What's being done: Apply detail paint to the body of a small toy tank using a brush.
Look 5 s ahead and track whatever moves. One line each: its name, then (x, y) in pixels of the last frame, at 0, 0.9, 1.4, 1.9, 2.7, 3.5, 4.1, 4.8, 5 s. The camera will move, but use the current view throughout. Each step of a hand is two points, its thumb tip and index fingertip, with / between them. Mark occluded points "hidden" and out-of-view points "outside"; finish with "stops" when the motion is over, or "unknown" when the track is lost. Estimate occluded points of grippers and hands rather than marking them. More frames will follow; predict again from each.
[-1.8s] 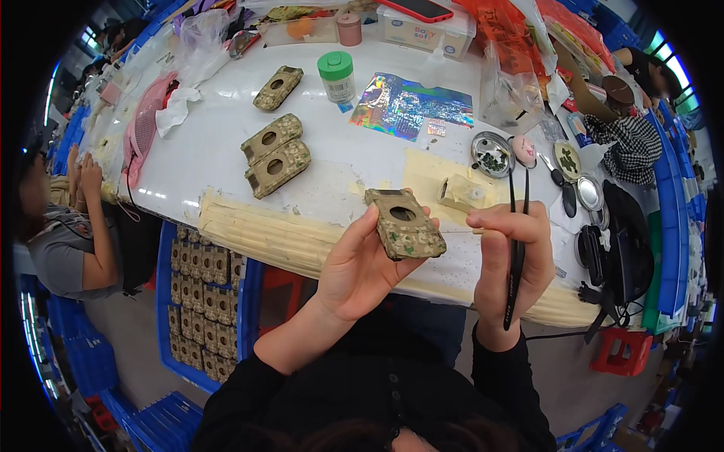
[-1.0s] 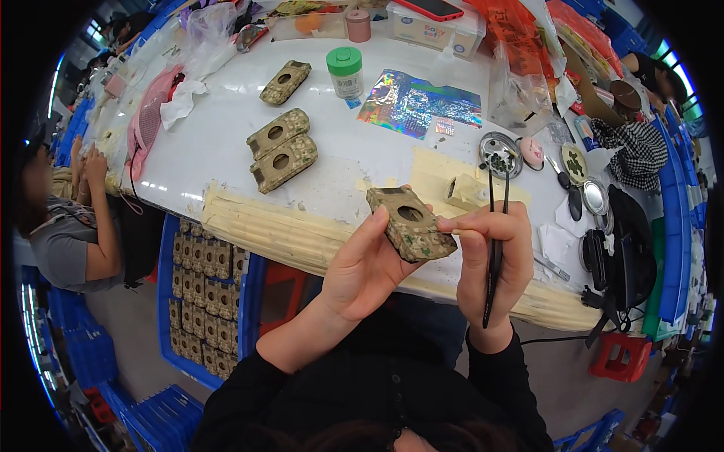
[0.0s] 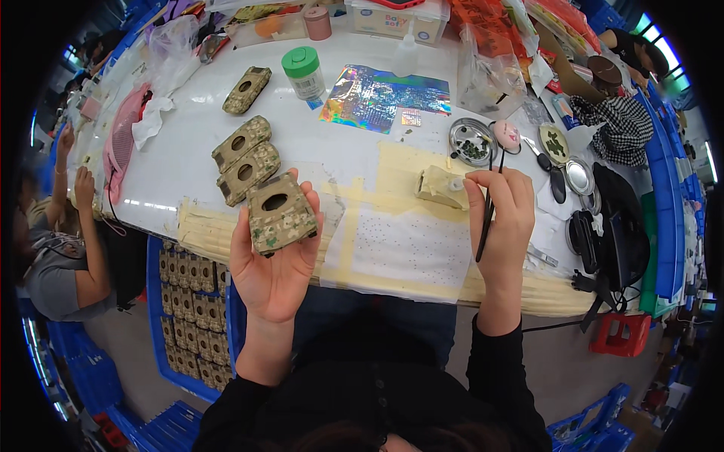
camouflage toy tank hull: (281, 214) (292, 218) (292, 217) (292, 215) (291, 215) (292, 216) (293, 217) (338, 221) (341, 224)
black tweezers: (490, 206) (434, 226) (429, 228) (430, 227) (429, 227) (429, 228) (435, 225) (449, 233) (442, 238)
thin needle-like applicator brush: (471, 185) (453, 187) stops
right hand: (471, 184)/(481, 174) (397, 237)/(398, 232) (396, 237)/(399, 234) (396, 237)/(399, 234) (397, 237)/(399, 234) (396, 236)/(400, 234) (402, 234)/(404, 232) (388, 245)/(389, 233) (377, 250)/(376, 238)

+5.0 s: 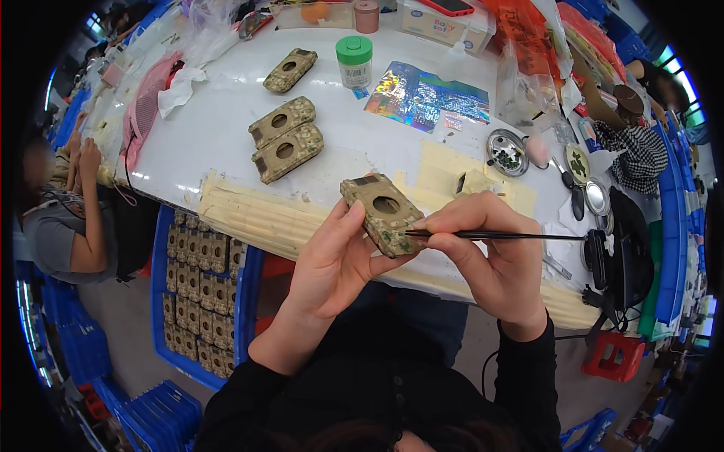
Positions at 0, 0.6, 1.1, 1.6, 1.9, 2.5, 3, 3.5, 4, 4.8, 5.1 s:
camouflage toy tank hull: (386, 214) (385, 212) (385, 212) (386, 213) (386, 213) (387, 210) (391, 216) (392, 219) (379, 208) (407, 225) (416, 234)
black tweezers: (494, 235) (490, 236) (487, 238) (485, 238) (488, 238) (503, 235) (504, 246) (499, 254) (543, 230) (556, 255) (508, 255)
thin needle-like applicator brush: (498, 192) (498, 192) (498, 192) (498, 192) (498, 192) (498, 192) (498, 192) (498, 192) (498, 192) (519, 215) (457, 244)
right hand: (432, 241)/(433, 229) (429, 238)/(432, 228) (429, 240)/(431, 228) (428, 243)/(430, 227) (429, 242)/(432, 226) (450, 240)/(460, 217) (449, 252)/(458, 225) (451, 259)/(461, 232) (525, 200)/(525, 193) (524, 218)/(534, 211) (466, 238)/(471, 232)

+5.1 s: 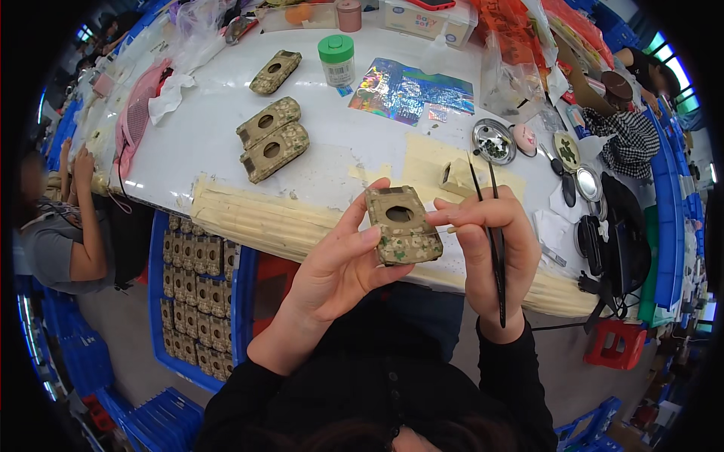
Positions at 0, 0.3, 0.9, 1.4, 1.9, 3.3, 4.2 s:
camouflage toy tank hull: (403, 225) (406, 226) (404, 225) (382, 217) (359, 206) (375, 203) hidden
black tweezers: (494, 240) (488, 240) (482, 239) (533, 214) (541, 228) (520, 264) (520, 263)
thin needle-like applicator brush: (441, 231) (436, 230) (429, 229) (502, 180) (487, 181) stops
left hand: (371, 226)/(385, 184) (374, 228)/(389, 185) (372, 229)/(386, 185) (352, 219)/(368, 178) (327, 212)/(348, 170) (343, 208)/(364, 165) unknown
right hand: (450, 225)/(454, 218) (444, 224)/(447, 219) (437, 223)/(444, 218) (515, 180)/(519, 182) (522, 206)/(534, 177) (494, 258)/(488, 260) (495, 257)/(488, 260)

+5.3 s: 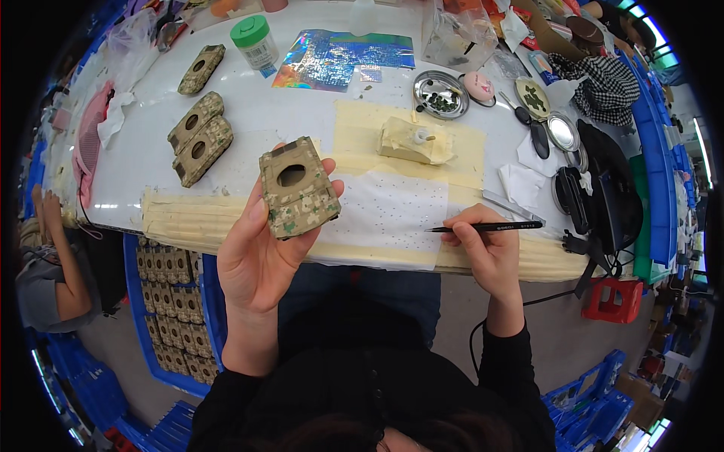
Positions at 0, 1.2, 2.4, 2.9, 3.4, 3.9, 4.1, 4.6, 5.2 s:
camouflage toy tank hull: (299, 186) (312, 189) (347, 202) (346, 204) (347, 204) (350, 202) (349, 201) (349, 206) (345, 215)
black tweezers: hidden (506, 212) (441, 192) (441, 197) (440, 201) (443, 202) (445, 202) (436, 208) (434, 232)
left hand: (257, 198)/(288, 149) (273, 198)/(303, 152) (303, 213)/(329, 164) (304, 211)/(327, 162) (305, 212)/(328, 163) (303, 214)/(332, 164) (304, 212)/(331, 162) (308, 222)/(325, 162) (316, 241)/(329, 162)

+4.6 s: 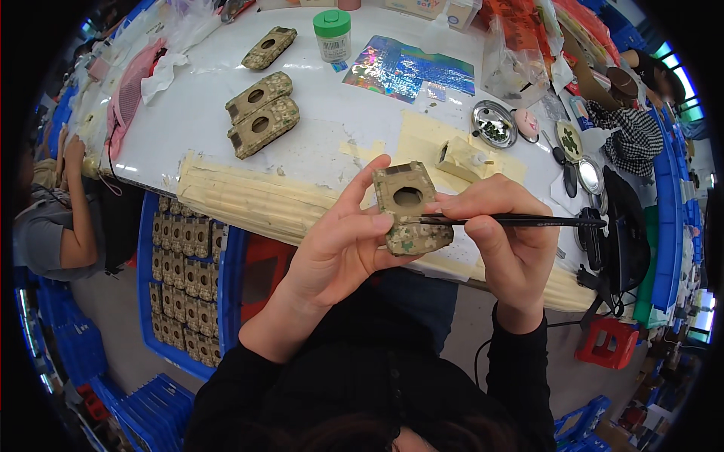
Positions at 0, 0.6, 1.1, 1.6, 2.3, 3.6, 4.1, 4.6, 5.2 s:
black tweezers: (505, 220) (500, 240) (502, 251) (495, 254) (492, 242) (488, 250) stops
left hand: (378, 215)/(390, 164) (383, 234)/(394, 165) (383, 244)/(392, 167) (382, 242)/(391, 165) (391, 248)/(394, 159) (386, 248)/(394, 161) unknown
right hand: (453, 226)/(449, 210) (454, 249)/(447, 227) (447, 262)/(443, 237) (435, 265)/(439, 242) (438, 258)/(439, 237) (434, 263)/(435, 241) (433, 266)/(434, 241) stops

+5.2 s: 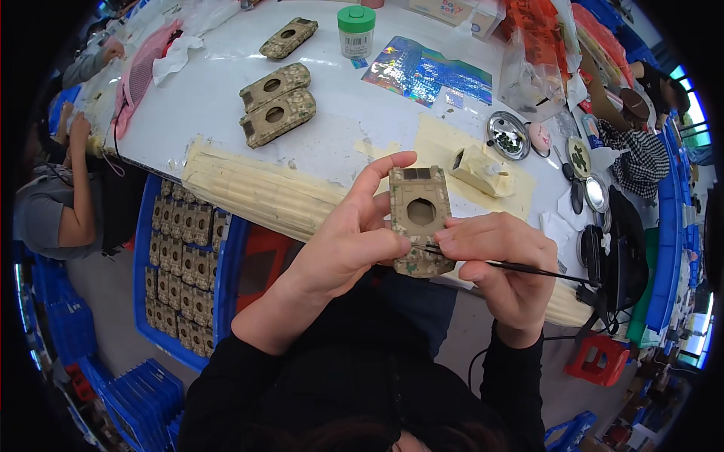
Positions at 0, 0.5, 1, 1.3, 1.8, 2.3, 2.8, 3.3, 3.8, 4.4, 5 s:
camouflage toy tank hull: (421, 221) (422, 221) (421, 222) (422, 221) (422, 219) (422, 218) (423, 215) (430, 207) (400, 210) (411, 202) (426, 212)
black tweezers: (505, 264) (504, 264) (504, 265) (502, 256) (502, 250) (502, 249) (505, 247) (521, 228) (567, 224) (521, 206) (529, 244)
thin needle-like applicator brush: (502, 173) (502, 173) (502, 173) (502, 173) (502, 173) (502, 173) (502, 173) (502, 173) (502, 173) (504, 171) (488, 222)
left hand: (401, 247)/(410, 160) (399, 244)/(412, 160) (401, 247)/(413, 159) (398, 234)/(411, 164) (397, 227)/(413, 165) (393, 226)/(414, 164) (392, 221)/(412, 164) (394, 202)/(410, 163) (377, 223)/(377, 154) (377, 199)/(397, 155) (393, 208)/(406, 164)
right hand: (444, 279)/(449, 250) (447, 276)/(452, 249) (445, 277)/(450, 250) (450, 265)/(453, 240) (449, 257)/(451, 237) (445, 257)/(451, 234) (454, 252)/(456, 231) (477, 225)/(468, 211) (550, 197)/(547, 187) (501, 179)/(512, 172) (488, 219)/(496, 211)

